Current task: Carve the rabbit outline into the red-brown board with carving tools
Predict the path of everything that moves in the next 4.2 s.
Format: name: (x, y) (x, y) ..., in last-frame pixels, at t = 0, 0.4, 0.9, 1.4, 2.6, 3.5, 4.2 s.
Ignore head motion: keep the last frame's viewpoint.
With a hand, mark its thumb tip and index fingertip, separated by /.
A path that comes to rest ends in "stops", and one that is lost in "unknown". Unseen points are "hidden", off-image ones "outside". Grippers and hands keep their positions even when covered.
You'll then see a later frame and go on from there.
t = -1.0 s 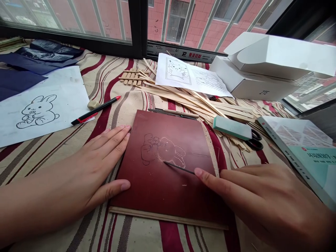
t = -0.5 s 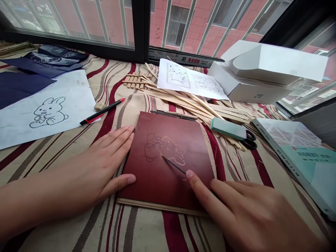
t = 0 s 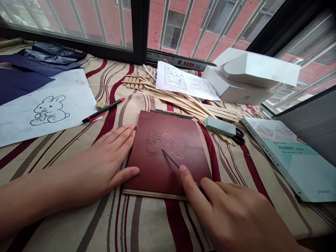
thin black carving tool: (181, 169) (179, 169) (181, 174) (181, 172) (181, 173) (185, 131) (183, 164)
right hand: (204, 194)/(184, 171) (198, 194)/(178, 169) (193, 198)/(177, 173) (191, 196)/(176, 171) (193, 198)/(176, 172) (180, 115)/(183, 127) (204, 180)/(179, 164)

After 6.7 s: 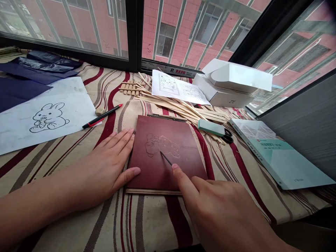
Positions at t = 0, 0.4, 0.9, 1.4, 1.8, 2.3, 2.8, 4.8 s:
thin black carving tool: (175, 169) (174, 168) (175, 168) (175, 168) (175, 169) (175, 168) (174, 168) (178, 162)
right hand: (201, 200)/(170, 167) (198, 200)/(172, 167) (199, 199)/(172, 168) (198, 198)/(171, 168) (199, 201)/(172, 168) (200, 199)/(174, 169) (197, 199)/(171, 168) (201, 179)/(179, 165)

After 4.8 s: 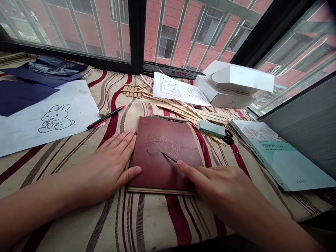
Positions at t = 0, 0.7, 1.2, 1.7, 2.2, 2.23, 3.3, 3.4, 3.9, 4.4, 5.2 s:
thin black carving tool: (180, 162) (185, 161) (184, 159) (181, 166) (177, 170) (176, 170) (175, 168) (179, 162) (181, 136) (192, 107) (198, 98)
left hand: (141, 169)/(137, 139) (137, 170)/(137, 140) (133, 170)/(141, 139) (133, 170)/(141, 139) (138, 170)/(139, 140) (138, 170)/(139, 140) (141, 168)/(137, 140) (141, 168)/(137, 139) (138, 168)/(138, 139) (136, 170)/(139, 139) (139, 168)/(138, 139)
right hand: (201, 180)/(180, 166) (204, 167)/(185, 160) (206, 163)/(187, 158) (201, 179)/(180, 165) (193, 194)/(174, 169) (193, 194)/(174, 169) (197, 194)/(175, 168) (201, 183)/(179, 162) (174, 122)/(177, 135) (197, 127)/(191, 114) (193, 85)/(191, 103)

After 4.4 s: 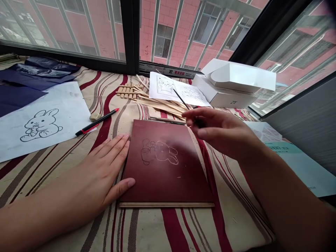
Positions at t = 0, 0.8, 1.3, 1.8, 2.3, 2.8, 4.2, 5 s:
thin black carving tool: (188, 109) (195, 99) (151, 114) (156, 124) (155, 124) (149, 125) (153, 124) (156, 126)
left hand: (129, 180)/(133, 144) (132, 179)/(133, 144) (131, 181)/(134, 144) (126, 181)/(133, 146) (129, 198)/(131, 148) (129, 195)/(132, 147) (131, 195)/(133, 147) (130, 192)/(134, 144)
right hand: (196, 132)/(189, 117) (189, 85)/(188, 106) (140, 81)/(147, 105) (152, 88)/(156, 112) (147, 87)/(156, 112) (133, 96)/(146, 115) (145, 97)/(152, 116) (150, 96)/(156, 115)

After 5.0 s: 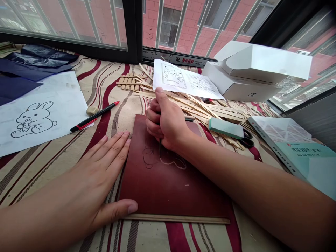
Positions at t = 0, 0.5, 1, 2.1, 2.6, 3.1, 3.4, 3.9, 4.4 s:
thin black carving tool: (160, 122) (160, 123) hidden hidden (160, 124) (154, 126) (177, 121) (189, 130) (231, 122)
left hand: (130, 197)/(133, 144) (129, 199)/(134, 146) (128, 199)/(133, 145) (129, 202)/(134, 147) (129, 201)/(134, 146) (131, 203)/(136, 146) (130, 197)/(133, 145) (129, 200)/(131, 145) (129, 204)/(129, 143)

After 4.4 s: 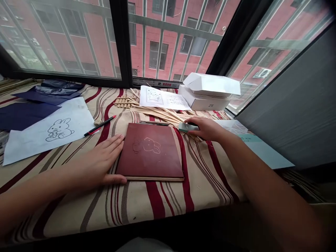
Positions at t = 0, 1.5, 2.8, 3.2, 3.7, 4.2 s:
thin black carving tool: (192, 125) (171, 124) (167, 159) (166, 121) hidden hidden
green and white sharpening stone: (188, 128) (166, 125) (158, 153) (167, 117) stops
left hand: (124, 179)/(124, 143) (121, 181)/(125, 144) (128, 180)/(125, 146) (125, 181)/(126, 145) (130, 177)/(124, 147) (125, 169)/(120, 151)
right hand: (188, 130)/(184, 123) (165, 134)/(165, 124) (170, 144)/(162, 137) (165, 121)/(162, 114) (165, 125)/(162, 124) (160, 122)/(161, 122)

